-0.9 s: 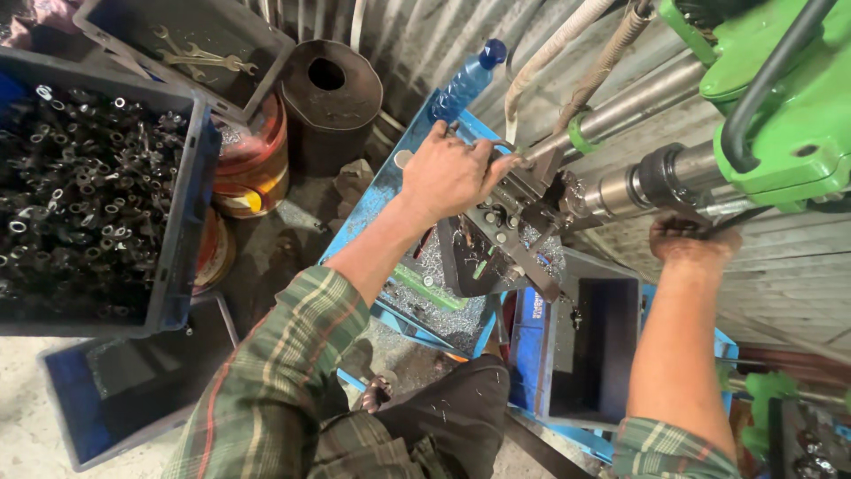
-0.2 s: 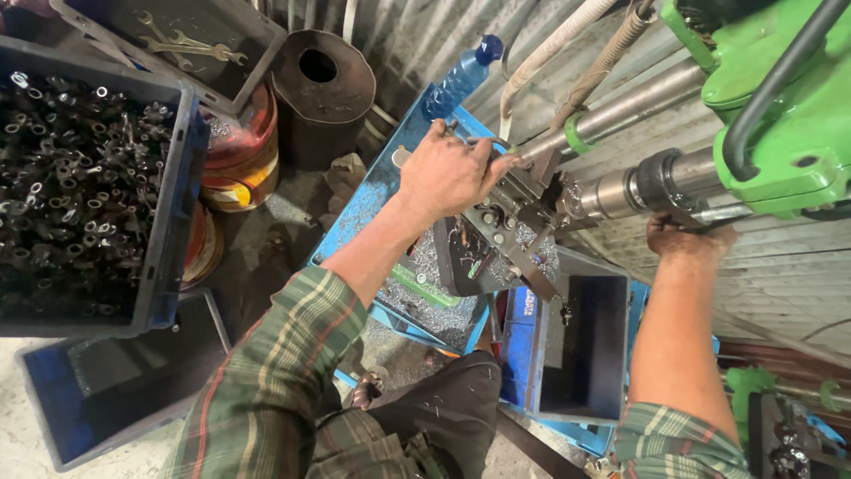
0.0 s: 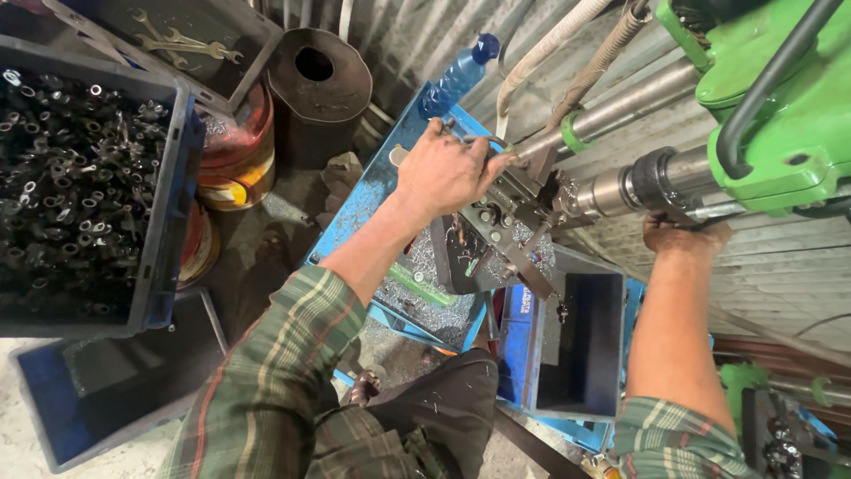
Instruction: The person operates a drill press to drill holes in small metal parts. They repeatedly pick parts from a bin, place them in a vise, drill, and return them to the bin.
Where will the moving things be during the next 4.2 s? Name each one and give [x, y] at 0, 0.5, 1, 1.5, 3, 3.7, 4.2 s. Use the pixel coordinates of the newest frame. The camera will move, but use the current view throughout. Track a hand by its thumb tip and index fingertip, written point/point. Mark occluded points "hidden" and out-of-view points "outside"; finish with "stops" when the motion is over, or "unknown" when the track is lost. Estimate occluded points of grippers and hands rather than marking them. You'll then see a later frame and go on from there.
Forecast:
toggle clamp lever: hidden hidden hidden [415, 194] [380, 235] [370, 229] [371, 232]
small dark metal part: hidden hidden hidden hidden [470, 251] [518, 268] [543, 279]
left hand: [506, 163]/[476, 156] [508, 165]/[473, 162] [507, 166]/[478, 159] [461, 212]/[408, 169] [110, 208]/[147, 225] [443, 224]/[415, 175] [441, 220]/[411, 179]
right hand: [722, 203]/[700, 188] [728, 202]/[704, 178] [780, 173]/[747, 146] [589, 243]/[580, 247] [451, 257]/[463, 242] [504, 258]/[509, 251] [536, 265]/[539, 259]

